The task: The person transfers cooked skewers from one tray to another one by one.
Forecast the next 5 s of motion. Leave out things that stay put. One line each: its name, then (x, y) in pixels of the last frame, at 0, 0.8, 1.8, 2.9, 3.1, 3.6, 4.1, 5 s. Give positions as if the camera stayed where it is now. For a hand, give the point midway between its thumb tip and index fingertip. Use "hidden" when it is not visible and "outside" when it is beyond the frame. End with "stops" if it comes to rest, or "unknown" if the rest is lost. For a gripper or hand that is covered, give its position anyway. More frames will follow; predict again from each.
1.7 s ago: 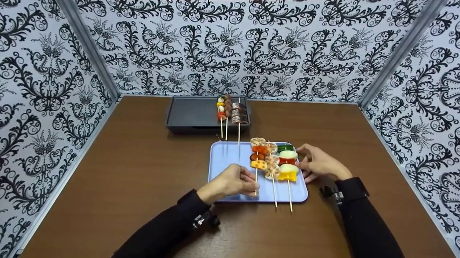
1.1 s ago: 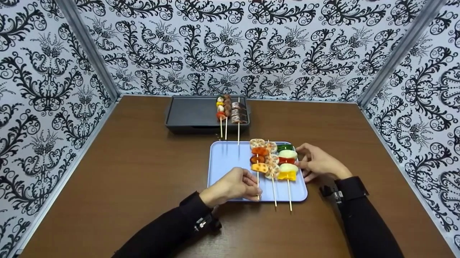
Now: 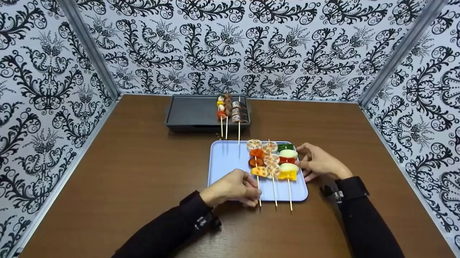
left hand: (261, 194) (256, 183) (248, 153) (228, 131) (226, 128) (224, 122) (222, 124) (218, 126)

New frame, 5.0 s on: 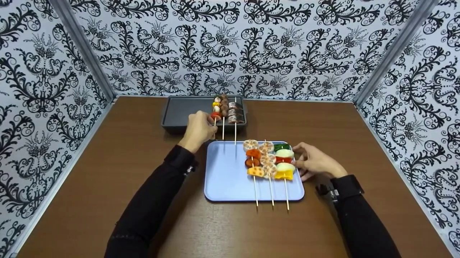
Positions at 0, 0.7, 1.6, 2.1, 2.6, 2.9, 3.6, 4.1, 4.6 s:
vegetable skewer with mushrooms and peppers: (216, 112) (215, 112) (215, 112) (212, 110) (215, 109) (217, 111) (224, 118) (232, 127) (241, 139)
left hand: (215, 127) (213, 131) (212, 130) (211, 129) (214, 130) (215, 132) (221, 142) (229, 152) (236, 166)

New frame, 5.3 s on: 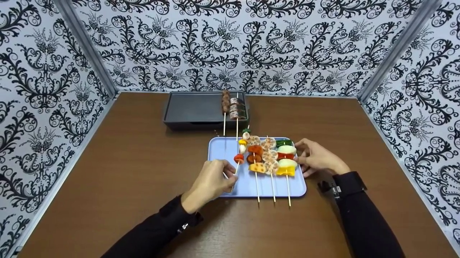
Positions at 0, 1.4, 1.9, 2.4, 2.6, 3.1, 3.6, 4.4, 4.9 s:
vegetable skewer with mushrooms and peppers: (241, 151) (242, 162) stops
left hand: (236, 178) (245, 190) (249, 193) (246, 187) (242, 181) (236, 167) (228, 149) (227, 130) (227, 123)

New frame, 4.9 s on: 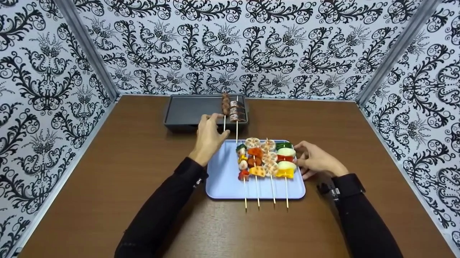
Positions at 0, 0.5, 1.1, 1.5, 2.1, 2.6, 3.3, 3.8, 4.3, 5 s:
brown meatball skewer: (226, 107) (226, 107) (226, 107) (226, 107) (225, 107) (226, 107) (228, 106) (230, 110) (229, 114) (227, 124)
left hand: (227, 125) (226, 128) (226, 131) (226, 131) (226, 131) (226, 131) (227, 133) (228, 140) (226, 146) (224, 159)

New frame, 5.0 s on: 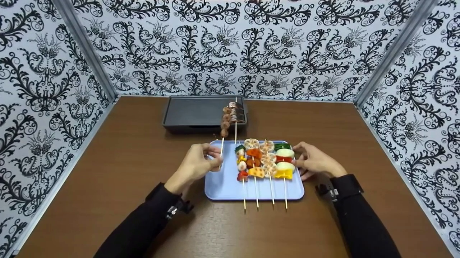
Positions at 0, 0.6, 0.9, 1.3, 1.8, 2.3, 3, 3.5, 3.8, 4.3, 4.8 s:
brown meatball skewer: (226, 125) (225, 135) (224, 141) (225, 148) (227, 155) (230, 158) (232, 161) stops
left hand: (223, 160) (221, 171) (220, 177) (221, 184) (226, 191) (229, 192) (232, 196) (233, 196) (232, 193) (228, 180) (222, 161)

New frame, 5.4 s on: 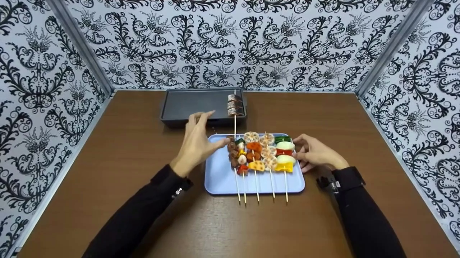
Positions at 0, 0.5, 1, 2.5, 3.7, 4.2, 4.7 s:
left hand: (223, 128) (232, 122) (236, 122) (237, 127) stops

